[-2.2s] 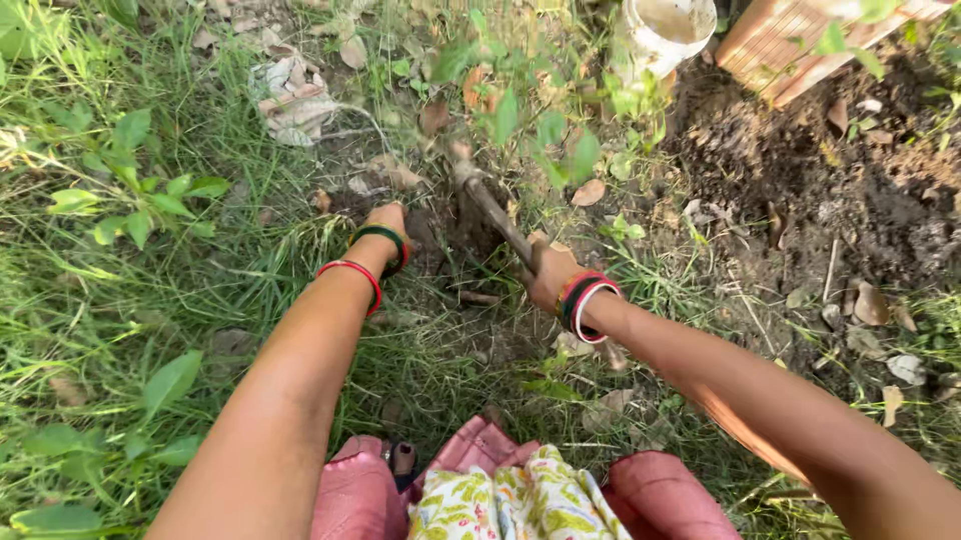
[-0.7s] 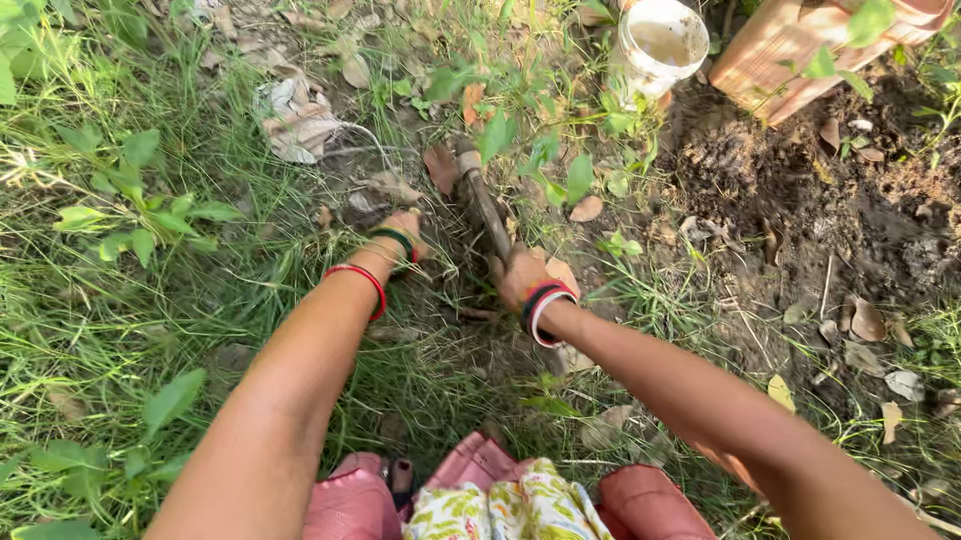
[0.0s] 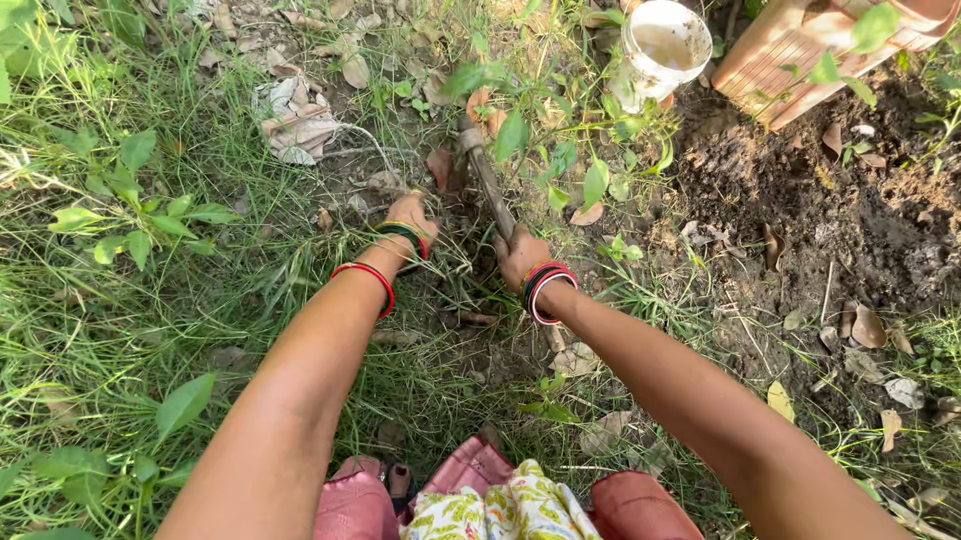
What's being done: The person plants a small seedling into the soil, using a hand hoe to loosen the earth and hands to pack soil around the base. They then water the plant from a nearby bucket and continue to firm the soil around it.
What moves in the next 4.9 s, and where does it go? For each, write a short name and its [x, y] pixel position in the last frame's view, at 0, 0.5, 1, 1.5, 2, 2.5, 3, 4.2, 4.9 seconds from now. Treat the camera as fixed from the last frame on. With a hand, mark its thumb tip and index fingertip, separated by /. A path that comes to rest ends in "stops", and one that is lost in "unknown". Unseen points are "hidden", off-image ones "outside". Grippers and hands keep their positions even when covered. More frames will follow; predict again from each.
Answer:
wooden-handled hand hoe: [500, 213] [527, 143] [509, 238] [592, 271] [578, 243] [632, 183] [577, 245] [588, 193] [553, 200]
left hand: [435, 217]/[420, 195] [428, 216]/[418, 192] [440, 229]/[432, 204] [474, 210]/[481, 178] [504, 238]/[469, 200] [464, 206]/[452, 212] [420, 187]/[416, 165] [469, 240]/[470, 203] [475, 242]/[469, 201]
right hand: [499, 241]/[515, 241] [521, 203]/[538, 200] [515, 275]/[532, 269] [582, 290]/[583, 305] [566, 251]/[583, 255] [620, 198]/[621, 202] [564, 247]/[569, 265] [582, 213]/[598, 226] [545, 223]/[565, 222]

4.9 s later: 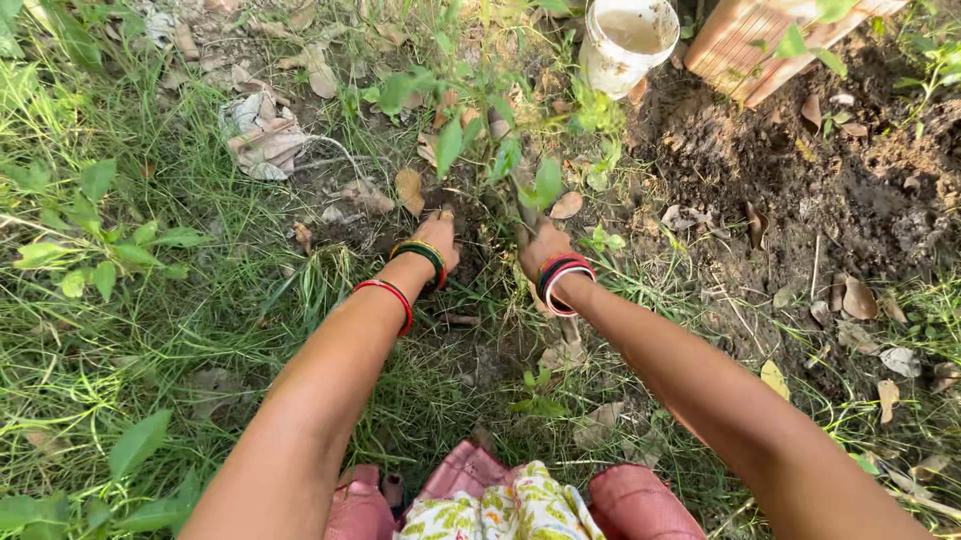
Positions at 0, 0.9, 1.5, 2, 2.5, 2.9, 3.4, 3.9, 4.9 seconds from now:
wooden-handled hand hoe: [526, 202] [518, 215] [595, 122] [547, 233] [573, 173] [541, 201] [529, 193] [564, 166] [571, 217]
left hand: [453, 250]/[444, 209] [446, 246]/[437, 202] [445, 244]/[436, 207] [455, 249]/[446, 207] [457, 247]/[448, 206] [456, 245]/[445, 203] [452, 250]/[439, 209] [450, 246]/[438, 203] [470, 257]/[464, 215]
right hand: [519, 226]/[539, 223] [505, 223]/[524, 207] [579, 153]/[574, 177] [536, 244]/[554, 250] [552, 203]/[562, 216] [542, 205]/[549, 234] [526, 216]/[548, 213] [554, 195]/[564, 215] [566, 241]/[587, 242]

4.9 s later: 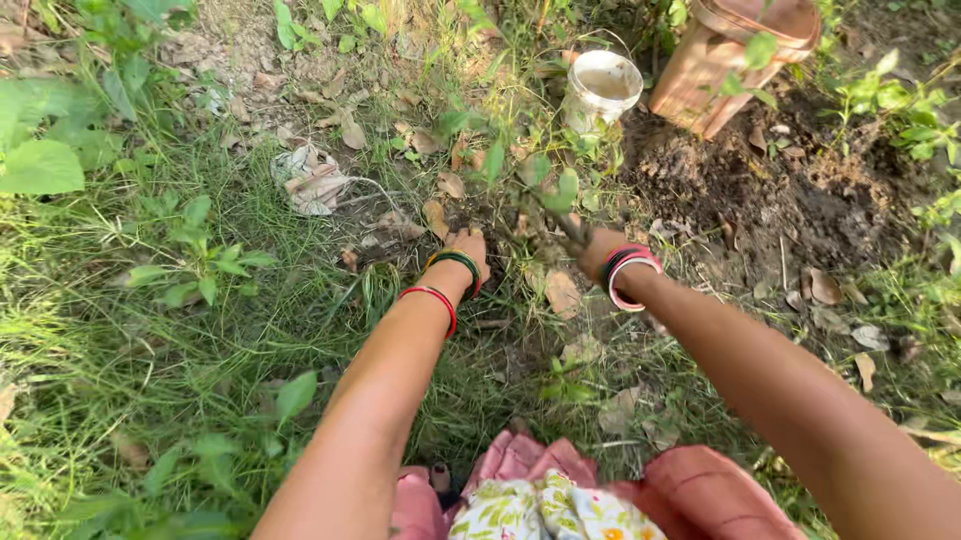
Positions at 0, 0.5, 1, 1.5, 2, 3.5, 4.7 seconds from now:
wooden-handled hand hoe: [568, 225] [544, 252] [549, 253] [541, 258] [549, 290] [518, 208] [522, 219]
left hand: [481, 270]/[472, 234] [457, 246]/[445, 213] [470, 279]/[460, 240] [460, 271]/[448, 232] [461, 274]/[448, 235] [465, 281]/[451, 242] [456, 271]/[439, 226]
right hand: [566, 244]/[584, 246] [532, 263]/[547, 277] [540, 256]/[550, 277] [533, 260]/[534, 281] [539, 282]/[548, 304] [510, 217]/[536, 228] [520, 223]/[537, 226]

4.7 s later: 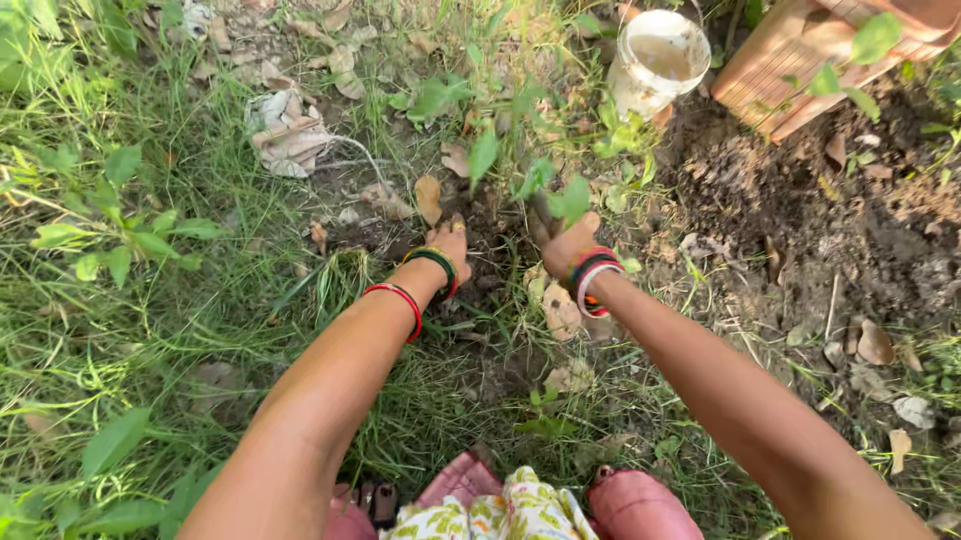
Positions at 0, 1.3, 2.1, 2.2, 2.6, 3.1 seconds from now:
wooden-handled hand hoe: [547, 222] [563, 227] [572, 221] [575, 216] [587, 221] [660, 146]
right hand: [544, 227]/[563, 231] [555, 240]/[577, 248] [564, 237]/[581, 246] [565, 234]/[582, 244] [573, 227]/[589, 227] [640, 171]/[643, 177]

